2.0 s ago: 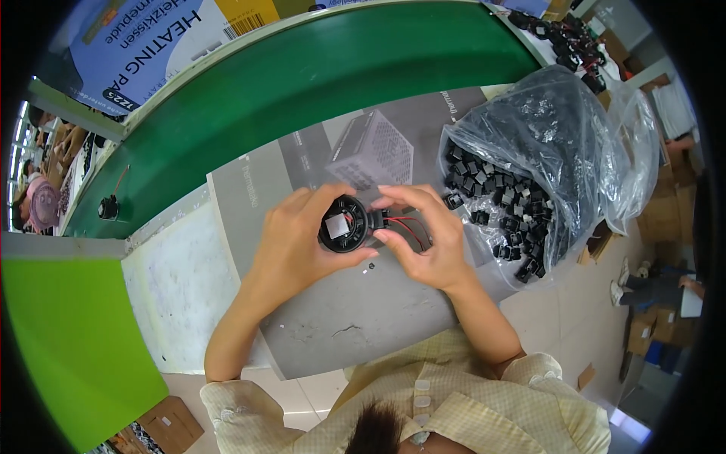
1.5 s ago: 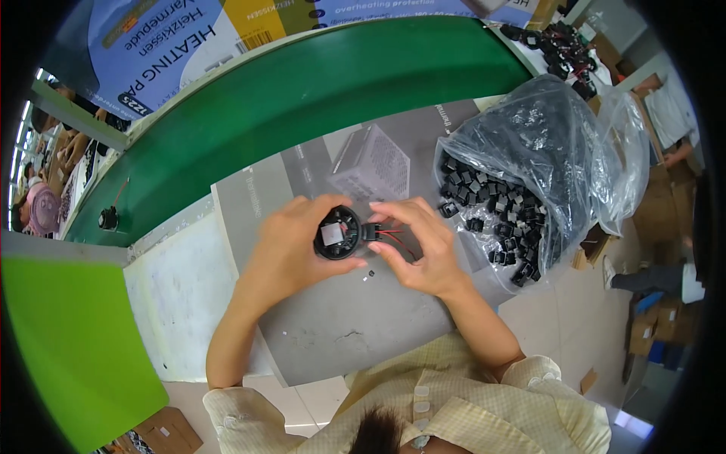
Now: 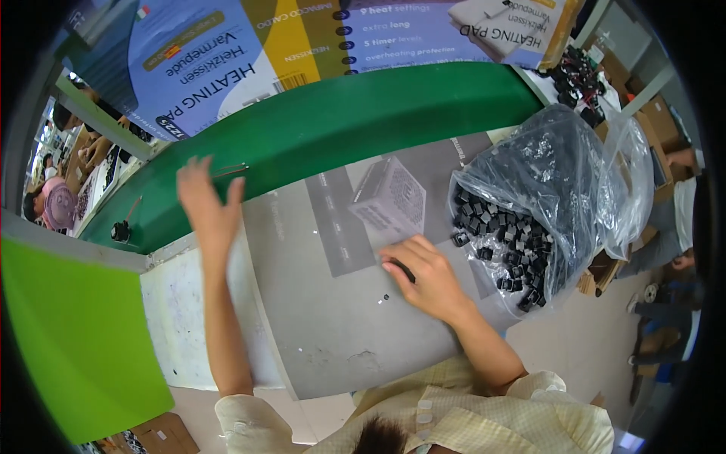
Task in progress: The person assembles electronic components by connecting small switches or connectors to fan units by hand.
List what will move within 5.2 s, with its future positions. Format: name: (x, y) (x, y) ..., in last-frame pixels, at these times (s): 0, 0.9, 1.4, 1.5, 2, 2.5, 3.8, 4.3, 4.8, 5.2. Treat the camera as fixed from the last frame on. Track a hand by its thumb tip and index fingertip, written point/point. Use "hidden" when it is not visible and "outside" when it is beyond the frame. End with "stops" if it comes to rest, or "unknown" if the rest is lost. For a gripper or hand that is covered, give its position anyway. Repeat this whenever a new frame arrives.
left hand: (239, 181)/(207, 157) (346, 208)/(335, 175) (328, 171)/(311, 171) (328, 171)/(311, 172) (308, 158)/(301, 166) (314, 162)/(308, 163) (306, 162)/(301, 158) (313, 156)/(313, 155) (313, 159)/(312, 154) (303, 168)/(304, 162)
right hand: (388, 265)/(385, 253) (383, 271)/(376, 257) (382, 272)/(377, 260) (383, 273)/(376, 259) (381, 282)/(371, 271) unknown

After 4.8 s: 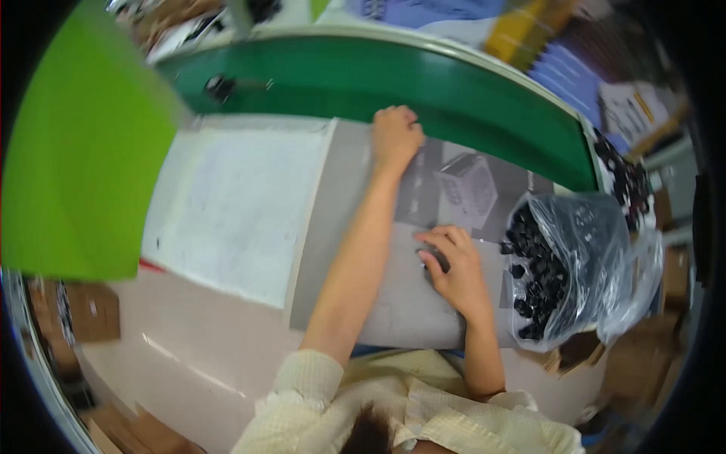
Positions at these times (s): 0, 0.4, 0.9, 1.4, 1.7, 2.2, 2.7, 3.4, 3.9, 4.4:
left hand: (411, 123)/(411, 118) (397, 125)/(399, 120) (386, 118)/(388, 113) (385, 119)/(386, 113) (387, 120)/(388, 114) (386, 121)/(388, 115) (388, 122)/(389, 116) stops
right hand: (425, 256)/(423, 238) (414, 256)/(414, 239) (403, 253)/(406, 238) stops

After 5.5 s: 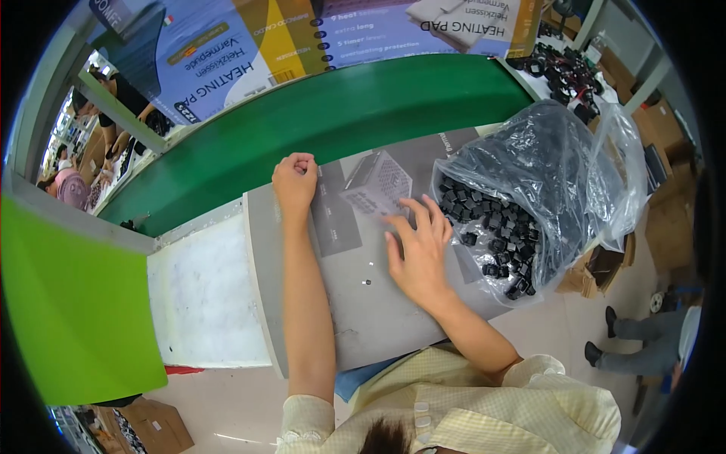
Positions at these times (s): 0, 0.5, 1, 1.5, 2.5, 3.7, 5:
small black plastic connector: hidden hidden hidden hidden (406, 251) hidden (392, 220)
left hand: (310, 162)/(308, 158) (312, 158)/(308, 154) (313, 158)/(310, 157) (311, 155)/(309, 153) (311, 156)/(310, 155) (416, 73)/(417, 50) (361, 226)/(357, 226)
right hand: (393, 237)/(391, 220) (396, 237)/(394, 222) (414, 246)/(400, 219) (419, 246)/(397, 222) (382, 240)/(386, 221) (361, 256)/(362, 236) (395, 221)/(385, 210)

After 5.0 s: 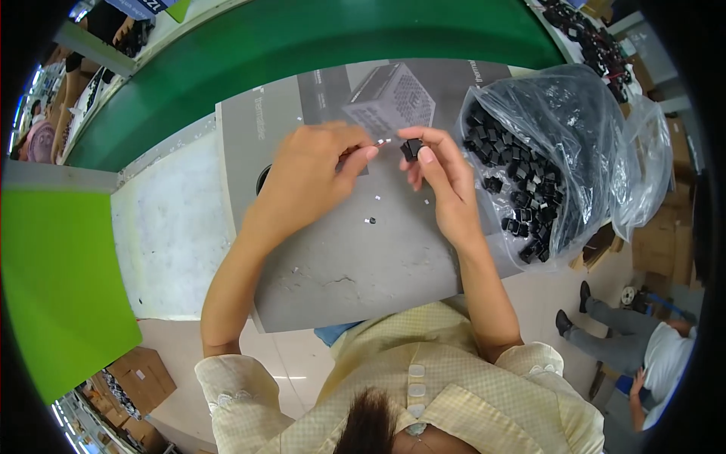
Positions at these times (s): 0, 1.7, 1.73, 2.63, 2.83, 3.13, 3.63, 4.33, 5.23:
black round fan unit with wires and silver plates: (268, 182) (268, 182) (268, 182) (268, 182) (268, 182) (268, 182) (268, 182) (268, 182) (310, 195)
small black plastic connector: (412, 149) (400, 167) (402, 169) (400, 181) (401, 177) (400, 185) (393, 186) (359, 190) (366, 193)
left hand: (371, 151)/(364, 150) (381, 176)/(383, 176) (380, 177)/(381, 176) (378, 176)/(381, 175) (380, 176)/(382, 176) (383, 177)/(379, 175) (368, 187)/(369, 183) (324, 212)/(334, 161) (336, 249)/(323, 173)
right hand: (417, 151)/(402, 135) (403, 157)/(391, 161) (404, 157)/(391, 163) (398, 168)/(389, 175) (400, 179)/(397, 155) (398, 194)/(395, 164) (392, 196)/(397, 168) (368, 204)/(359, 165) (364, 209)/(363, 180)

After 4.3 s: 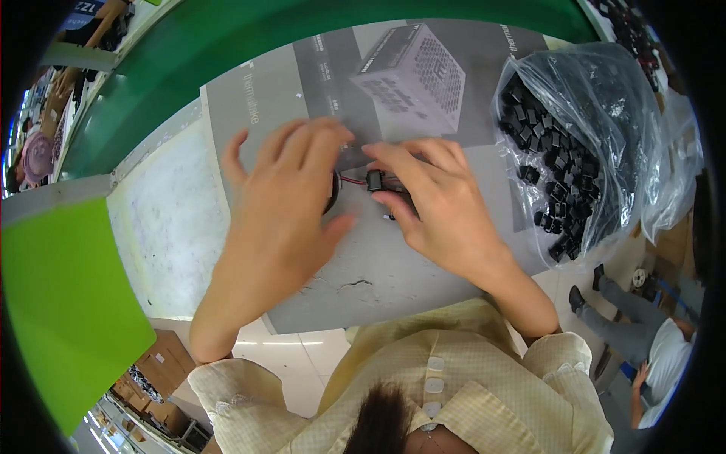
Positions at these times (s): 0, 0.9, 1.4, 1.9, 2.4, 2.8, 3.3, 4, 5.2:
black round fan unit with wires and silver plates: (327, 191) (327, 207) (336, 221) (341, 224) (342, 230) (346, 244) (331, 231) (334, 241) (339, 236)
small black plastic connector: (377, 180) (383, 191) (404, 205) (401, 211) (404, 219) (407, 239) (384, 212) (404, 225) (399, 238)
left hand: (336, 207)/(344, 149) (352, 263)/(331, 166) (361, 292)/(344, 167) (366, 301)/(346, 174) (370, 294)/(356, 173) (383, 312)/(359, 184) (371, 285)/(335, 171) (357, 327)/(345, 179) (358, 335)/(353, 176)
right hand: (387, 196)/(376, 153) (385, 213)/(384, 179) (395, 230)/(398, 195) (403, 231)/(403, 200) (408, 239)/(403, 207) (407, 252)/(399, 225) (396, 236)/(384, 195) (416, 246)/(412, 209) (418, 246)/(412, 244)

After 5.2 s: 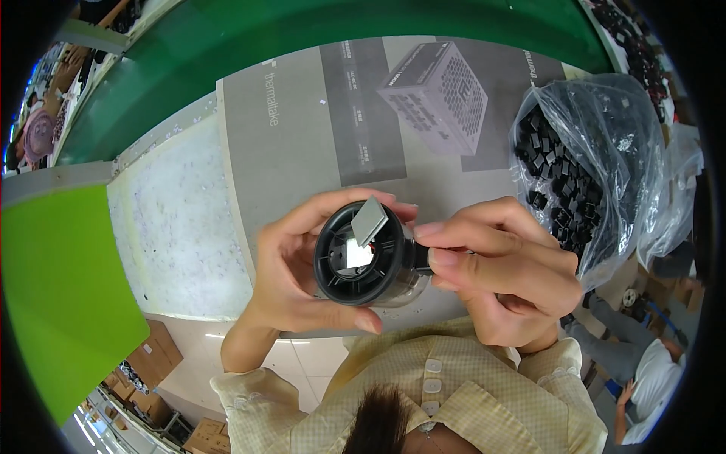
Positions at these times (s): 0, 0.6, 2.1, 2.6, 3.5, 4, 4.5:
black round fan unit with wires and silver plates: (365, 253) (359, 268) (356, 281) (349, 286) (385, 242) (413, 252) (417, 209)
small black plastic connector: (423, 259) (421, 278) (434, 278) (417, 297) (422, 200) hidden hidden
left hand: (378, 349)/(381, 195) (376, 353)/(364, 205) (355, 375)/(376, 214) (341, 375)/(368, 220) (412, 283)/(376, 191) (442, 296)/(401, 204) (444, 264)/(409, 148)
right hand: (438, 267)/(437, 267) (452, 287)/(460, 258) (444, 307)/(444, 251) (424, 337)/(434, 280) (411, 310)/(411, 203) (409, 318)/(387, 226) (418, 293)/(443, 147)

